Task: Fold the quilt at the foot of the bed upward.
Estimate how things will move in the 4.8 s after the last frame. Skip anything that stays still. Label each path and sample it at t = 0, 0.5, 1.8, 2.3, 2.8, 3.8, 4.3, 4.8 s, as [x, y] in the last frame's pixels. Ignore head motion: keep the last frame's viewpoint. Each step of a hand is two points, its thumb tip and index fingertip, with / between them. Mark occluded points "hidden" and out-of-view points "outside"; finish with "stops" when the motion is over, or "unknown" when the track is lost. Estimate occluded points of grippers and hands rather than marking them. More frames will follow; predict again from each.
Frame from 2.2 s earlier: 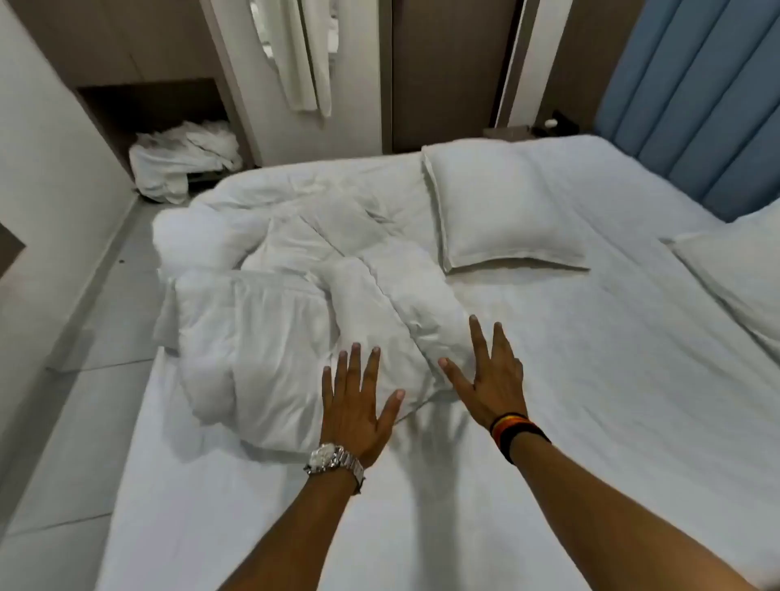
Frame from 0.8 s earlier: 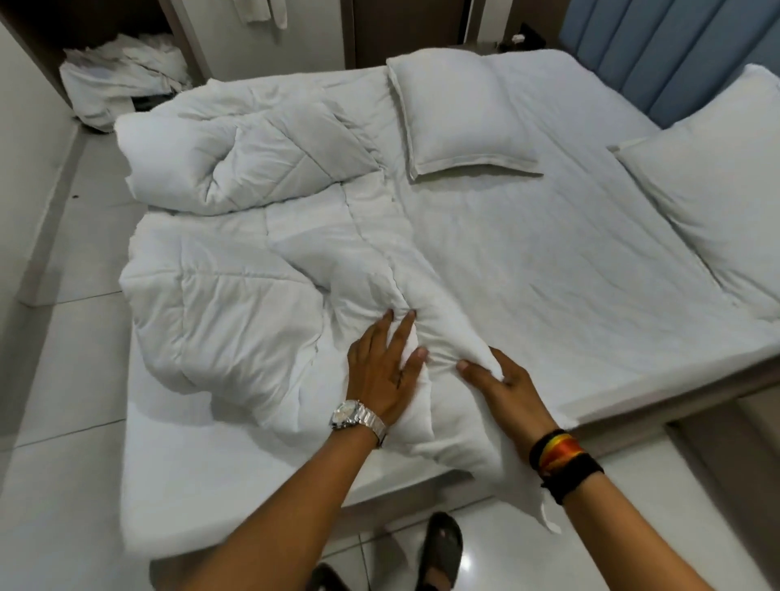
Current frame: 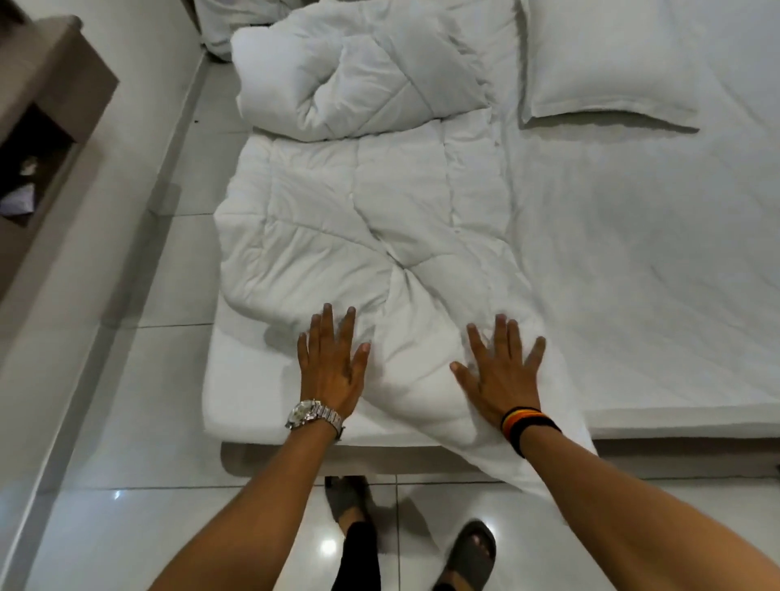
white quilt: [372, 207] [346, 182] [340, 241] [332, 251] [341, 263] [371, 298] [410, 269] [413, 280]
left hand: [362, 345]/[348, 310] [237, 275]/[210, 257] [215, 413]/[186, 358] [265, 482]/[212, 428] [213, 500]/[198, 457] [456, 481]/[432, 435] [483, 492]/[447, 442] [511, 519]/[477, 466]
right hand: [457, 362]/[475, 324] [281, 291]/[297, 252] [277, 430]/[298, 373] [296, 438]/[311, 391] [299, 506]/[322, 441] [522, 446]/[575, 404] [546, 484]/[574, 411] [589, 529]/[564, 512]

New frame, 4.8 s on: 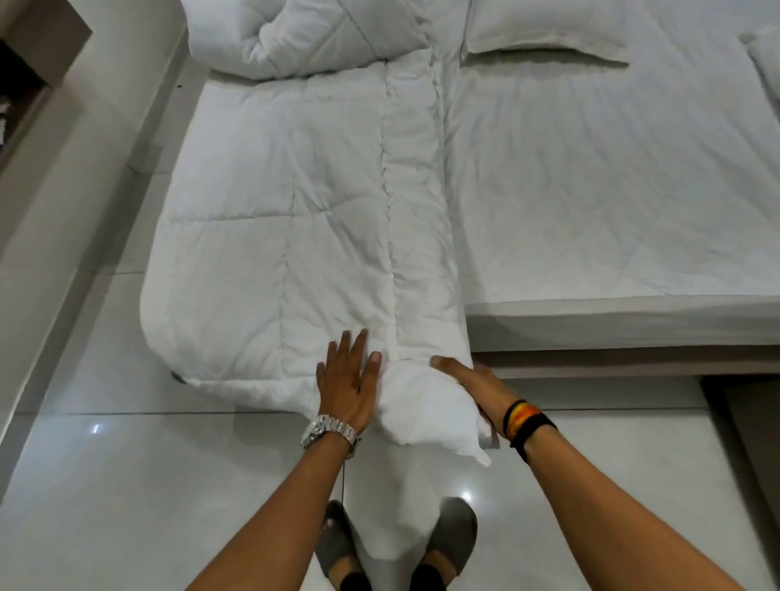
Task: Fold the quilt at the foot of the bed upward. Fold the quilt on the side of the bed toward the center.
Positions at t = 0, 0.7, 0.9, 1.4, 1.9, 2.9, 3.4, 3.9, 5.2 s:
white quilt: [311, 165] [293, 255] [292, 277] [307, 284] [303, 280] [253, 259] [259, 236] [262, 179] [284, 128]
left hand: [373, 355]/[363, 329] [293, 405]/[267, 389] [272, 384]/[245, 387] [283, 354]/[287, 351] [280, 356]/[281, 351] [208, 407]/[172, 422] [192, 363]/[143, 359] [202, 304]/[192, 285] [214, 199]/[212, 180]
right hand: [433, 356]/[433, 364] [360, 447]/[431, 440] [340, 387]/[407, 386] [349, 334]/[418, 345] [343, 335]/[408, 348] [335, 373]/[395, 359] [305, 363]/[346, 333] [330, 277]/[364, 258] [332, 188]/[360, 169]

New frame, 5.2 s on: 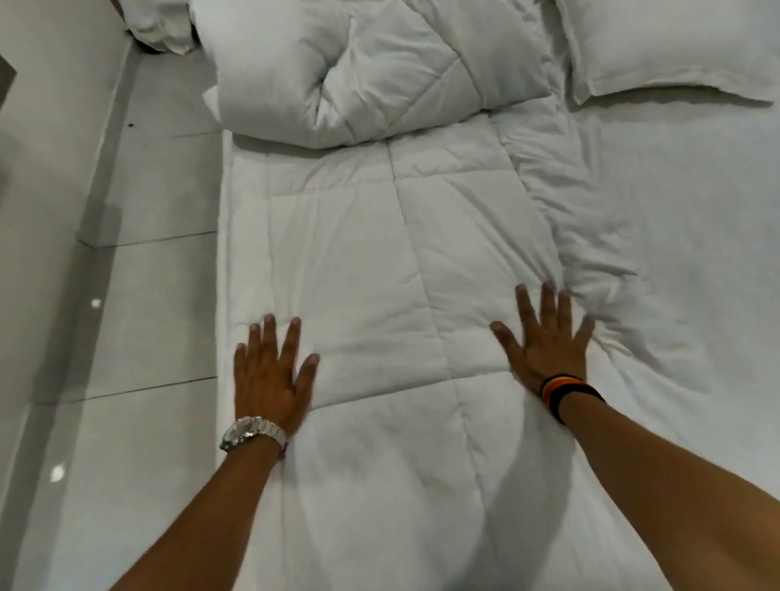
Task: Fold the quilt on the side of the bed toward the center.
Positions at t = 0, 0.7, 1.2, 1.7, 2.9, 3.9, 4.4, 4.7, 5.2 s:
white quilt: [402, 232] [319, 202] [378, 143] [423, 142] [337, 60] [330, 8] outside outside outside
left hand: [311, 358]/[294, 321] [188, 327]/[206, 290] [325, 197]/[342, 170] [392, 198]/[411, 173] [270, 57]/[263, 11] outside outside/[325, 16] outside outside
right hand: [498, 322]/[526, 286] [277, 325]/[328, 293] [406, 182]/[445, 165] [506, 161]/[548, 163] [334, 80]/[377, 55] outside outside outside outside

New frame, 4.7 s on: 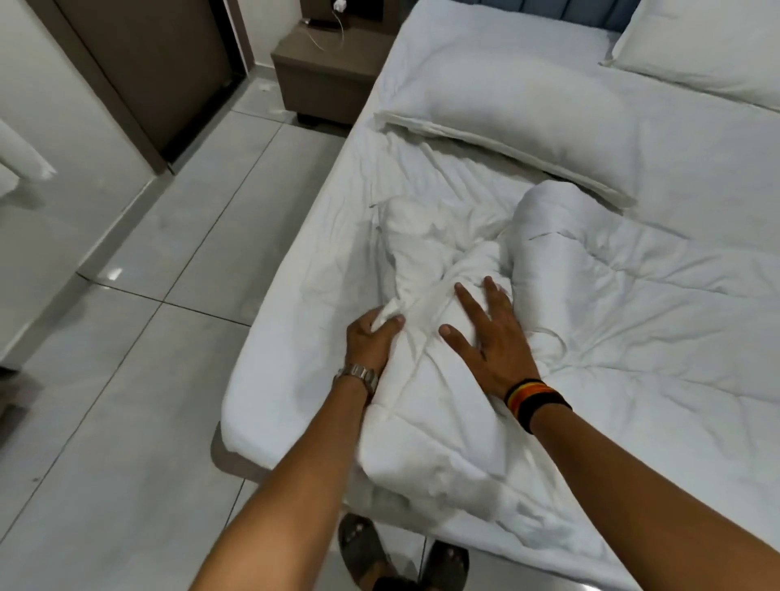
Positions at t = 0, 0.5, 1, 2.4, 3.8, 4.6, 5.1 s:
white quilt: [573, 366] [437, 348] [407, 327] [504, 309] [467, 365] [439, 364] [467, 360]
left hand: [403, 322]/[402, 312] [299, 276]/[268, 261] [214, 280]/[203, 259] [390, 193]/[369, 189] [281, 464]/[334, 439] [298, 387]/[246, 344] [231, 361]/[222, 356]
right hand: [446, 326]/[461, 285] [336, 348]/[378, 310] [303, 320]/[325, 297] [468, 243]/[490, 229] [448, 446]/[496, 434] [419, 446]/[465, 433] [353, 440]/[401, 424]

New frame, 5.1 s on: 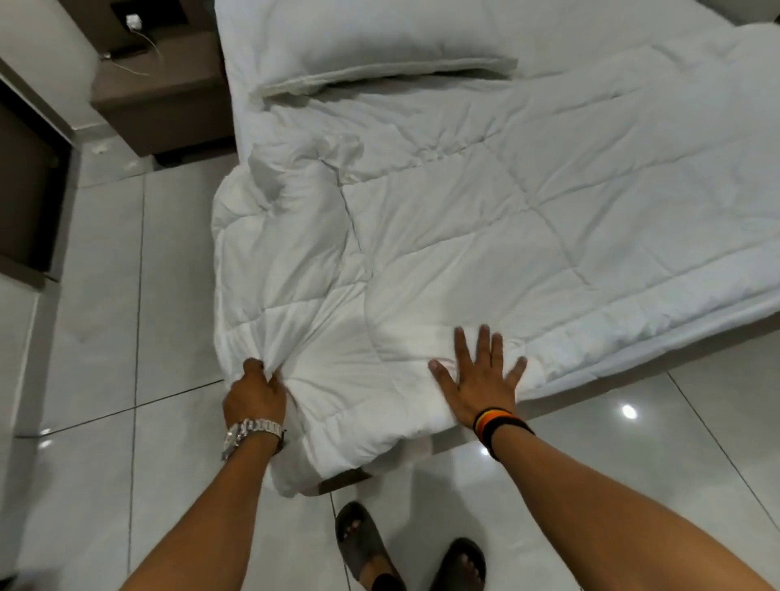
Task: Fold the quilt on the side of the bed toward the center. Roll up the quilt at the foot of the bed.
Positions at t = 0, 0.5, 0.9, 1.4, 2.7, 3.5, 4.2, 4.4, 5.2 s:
white quilt: [487, 232] [405, 238] [353, 242] [359, 235] [323, 224] [315, 248] [307, 272] [308, 261] [315, 301]
left hand: [273, 372]/[261, 375] [244, 268]/[220, 251] [246, 226]/[235, 237] [201, 241]/[191, 248] [210, 188]/[217, 192] [254, 375]/[286, 345] [196, 390]/[231, 367] [180, 371]/[218, 349] [254, 269]/[247, 260]
right hand: [434, 361]/[461, 327] [289, 262]/[317, 230] [291, 259]/[316, 230] [259, 261]/[292, 239] [234, 253]/[275, 248] [253, 416]/[295, 460] [188, 456]/[229, 506] [197, 444]/[237, 510] [287, 401]/[284, 461]

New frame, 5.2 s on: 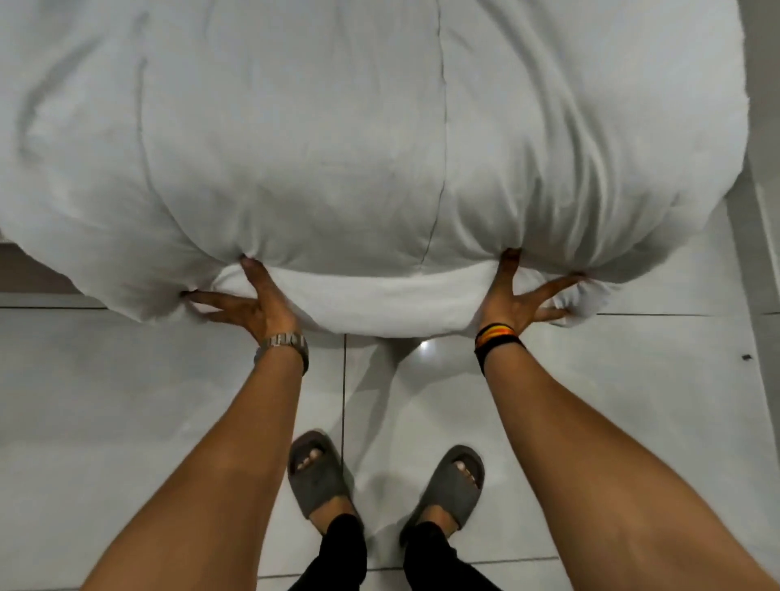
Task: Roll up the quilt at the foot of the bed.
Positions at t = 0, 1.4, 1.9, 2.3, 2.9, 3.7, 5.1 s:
white quilt: [378, 140] outside hidden outside outside outside hidden
left hand: [244, 252]/[191, 294] [0, 354]/outside unknown
right hand: [511, 243]/[574, 275] [679, 406]/outside unknown

